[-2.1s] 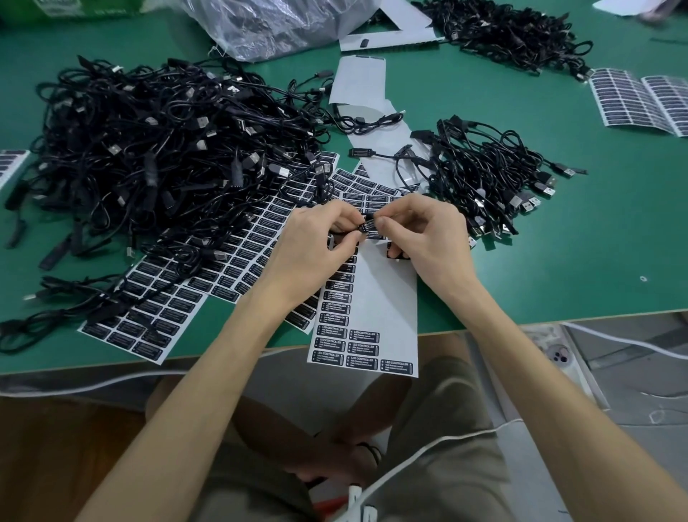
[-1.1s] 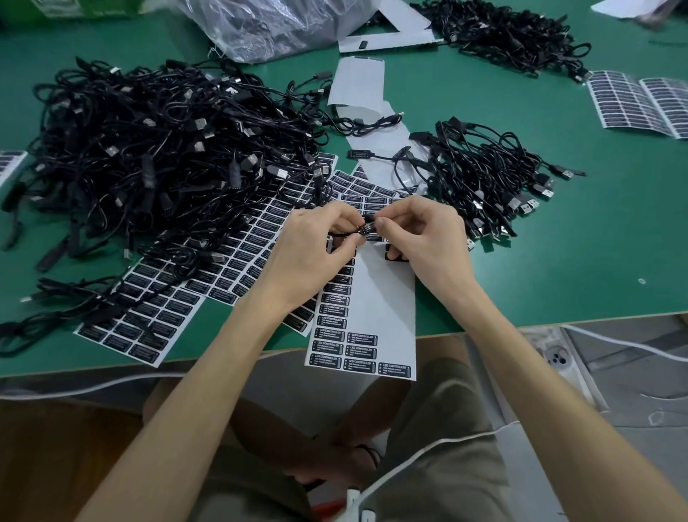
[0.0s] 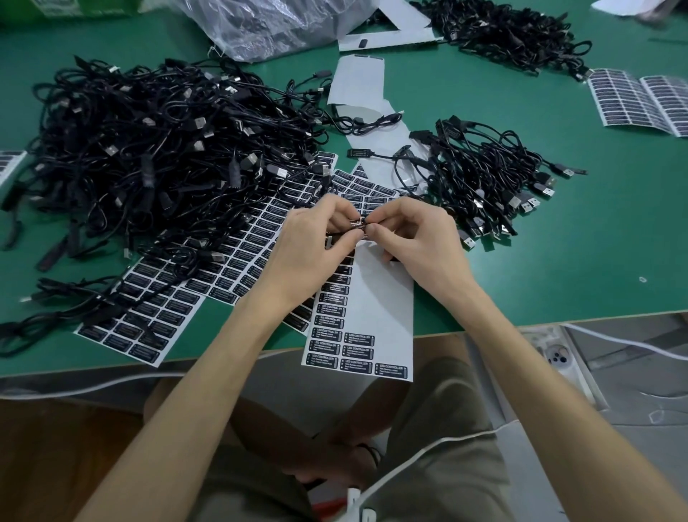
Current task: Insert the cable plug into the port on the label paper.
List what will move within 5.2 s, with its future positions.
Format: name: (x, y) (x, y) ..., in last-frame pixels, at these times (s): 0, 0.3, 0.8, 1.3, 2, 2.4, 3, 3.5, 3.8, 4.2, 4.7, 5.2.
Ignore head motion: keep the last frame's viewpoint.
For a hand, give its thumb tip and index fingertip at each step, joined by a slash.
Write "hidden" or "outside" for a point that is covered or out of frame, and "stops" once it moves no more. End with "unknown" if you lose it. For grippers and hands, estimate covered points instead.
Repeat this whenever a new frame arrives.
black USB cable: (356, 225) (358, 226) (359, 224) (359, 225) (359, 224) (360, 223) (360, 225) (360, 225) (364, 219) (362, 220) (369, 204) (358, 220)
left hand: (361, 233)/(357, 220) (355, 229)/(356, 224) (354, 229)/(354, 227) (352, 229)/(354, 224) (353, 226)/(356, 223) (357, 228)/(359, 225) (356, 229)/(358, 228) (354, 229)/(358, 229) (346, 221)/(354, 218) (351, 224)/(357, 221) (352, 222)/(349, 212) (338, 220)/(347, 202)
right hand: (373, 227)/(371, 225) (372, 226)/(372, 221) (374, 228)/(374, 218) (374, 229)/(374, 225) (373, 227)/(373, 228) (375, 228)/(374, 230) (373, 230)/(375, 231) (371, 230)/(374, 231) (381, 212)/(381, 220) (370, 223)/(373, 231) (420, 187)/(412, 199) (415, 178)/(374, 204)

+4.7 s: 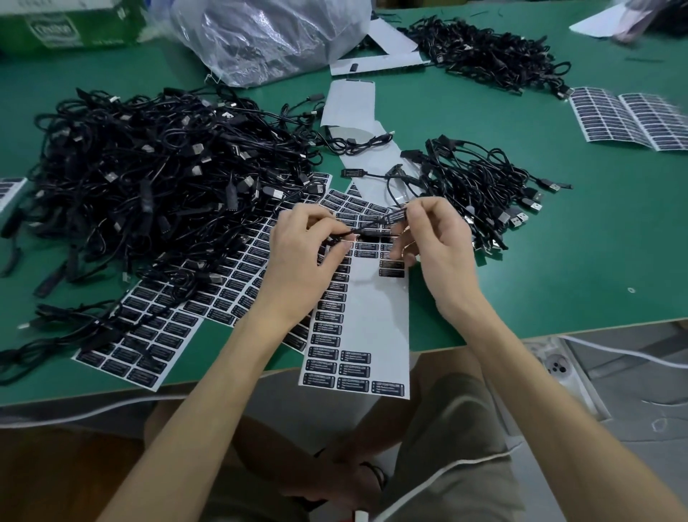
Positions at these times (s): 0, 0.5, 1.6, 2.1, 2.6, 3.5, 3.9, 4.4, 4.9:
black USB cable: (363, 224) (353, 240) (427, 207) hidden hidden hidden hidden hidden hidden
black USB cable: hidden hidden (348, 229) (348, 229) (348, 229) (372, 235) (353, 223) (351, 235) (328, 205)
partly used white sheet of black labels: (362, 301) (362, 301) (362, 301) (362, 301) (362, 301) (362, 301) (382, 306) (355, 294) (342, 283)
left hand: (347, 241)/(343, 232) (333, 240)/(342, 222) (270, 232)/(249, 210) (271, 217)/(264, 197) (321, 226)/(336, 212) (346, 239)/(348, 226) (330, 230)/(318, 222) (347, 243)/(341, 226) (304, 215)/(303, 213)
right hand: (411, 207)/(405, 219) (406, 199)/(368, 223) (422, 224)/(437, 185) (399, 238)/(384, 210) (373, 250)/(356, 203) (406, 205)/(397, 230) (385, 226)/(388, 219) (394, 220)/(398, 196) (365, 258)/(362, 228)

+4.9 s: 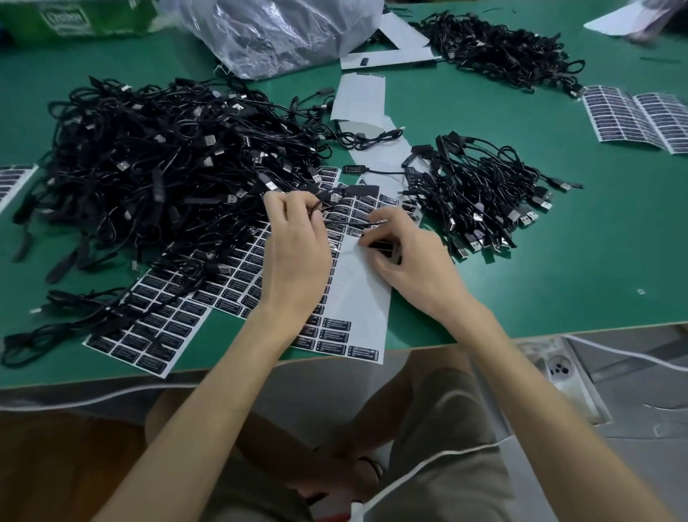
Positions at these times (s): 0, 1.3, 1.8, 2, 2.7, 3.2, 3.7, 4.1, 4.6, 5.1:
black USB cable: (339, 198) (331, 206) (339, 208) (341, 208) (347, 209) (352, 212) (351, 214) (354, 215) (352, 215) (349, 210)
partly used white sheet of black labels: (353, 274) (372, 288) (358, 285) (363, 283) (374, 276) (365, 292) (368, 289) (373, 292) (365, 296) (369, 298)
left hand: (314, 208)/(312, 206) (300, 223)/(313, 199) (309, 224)/(324, 203) (310, 224)/(326, 203) (316, 221)/(332, 203) (325, 223)/(340, 206) (323, 222)/(339, 206) (324, 223)/(339, 208) (324, 223)/(340, 208) (320, 226)/(350, 201)
right hand: (372, 253)/(370, 222) (359, 257)/(378, 231) (352, 264)/(371, 231) (352, 261)/(369, 229) (359, 254)/(365, 241) (352, 264)/(370, 251) (356, 256)/(371, 259) (366, 250)/(375, 263) (352, 262)/(368, 256) (395, 224)/(390, 220)

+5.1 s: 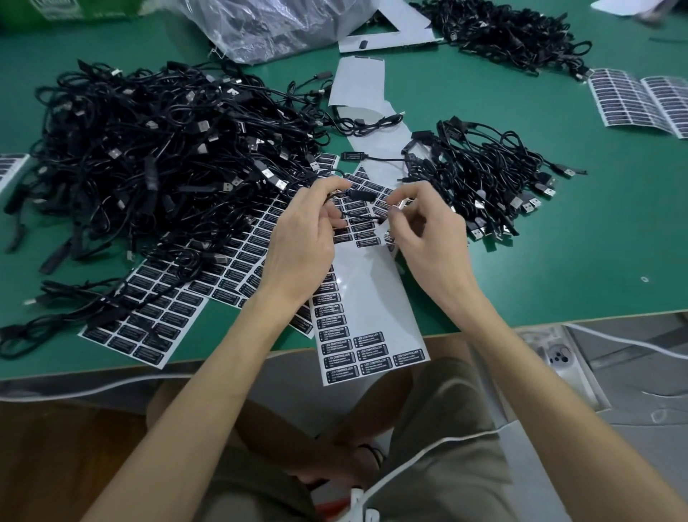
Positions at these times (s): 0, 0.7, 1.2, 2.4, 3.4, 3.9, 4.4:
black USB cable: (347, 196) (364, 215) (360, 212) (361, 215) (357, 222) (367, 213) (362, 219)
left hand: (319, 213)/(349, 188) (366, 225)/(365, 223) (349, 208)/(357, 212) (347, 206)/(353, 209) (359, 225)/(361, 224) (352, 213)/(365, 209) (365, 224)/(364, 226)
right hand: (395, 211)/(390, 206) (384, 211)/(380, 216) (376, 222)/(375, 218) (371, 231)/(388, 233) (375, 229)/(377, 217) (403, 207)/(399, 209) (365, 236)/(366, 211)

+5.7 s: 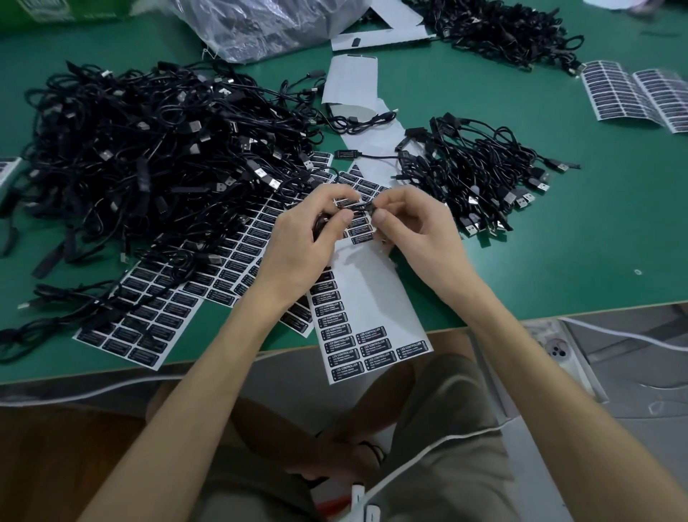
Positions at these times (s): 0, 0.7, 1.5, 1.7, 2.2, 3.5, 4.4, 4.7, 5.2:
black USB cable: (355, 208) (357, 207) (361, 219) (359, 220) (358, 217) (354, 225) (350, 229) stops
small black label sticker: (376, 203) (401, 191) (384, 199) (380, 202) (388, 198) (382, 201) (363, 229) stops
left hand: (348, 211)/(357, 196) (327, 206)/(344, 198) (358, 222)/(357, 223) (359, 225)/(360, 223) (353, 217)/(357, 208) (342, 226)/(355, 219) (358, 239)/(357, 223) stops
right hand: (378, 215)/(374, 210) (381, 207)/(401, 191) (369, 227)/(384, 197) (368, 230)/(381, 199) (378, 213)/(391, 196) (395, 205)/(387, 199) (372, 228)/(380, 214) (370, 230)/(380, 218) (370, 230)/(380, 224)

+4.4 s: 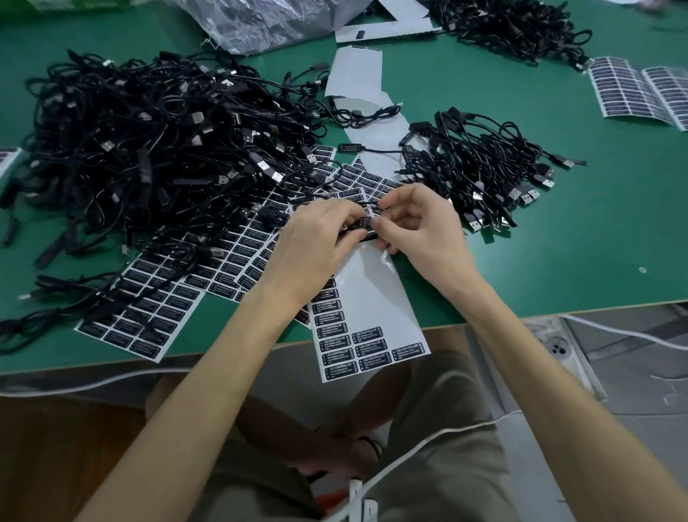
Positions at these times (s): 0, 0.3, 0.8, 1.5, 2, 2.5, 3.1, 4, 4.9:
black USB cable: (353, 223) (352, 224) (354, 224) (357, 227) (357, 226) (362, 204) (361, 211) (366, 203) (358, 200)
left hand: (361, 233)/(360, 216) (361, 234)/(360, 216) (360, 235)/(360, 218) (359, 237)/(361, 222) (369, 232)/(366, 222) (345, 212)/(349, 208) (352, 219)/(358, 211) (351, 217)/(348, 205) (344, 208)/(351, 188)
right hand: (375, 222)/(383, 208) (373, 224)/(384, 212) (373, 224)/(383, 218) (372, 227)/(383, 220) (374, 225)/(384, 219) (386, 207)/(385, 206) (378, 212)/(371, 210) (421, 178)/(415, 191) (382, 211)/(365, 189)

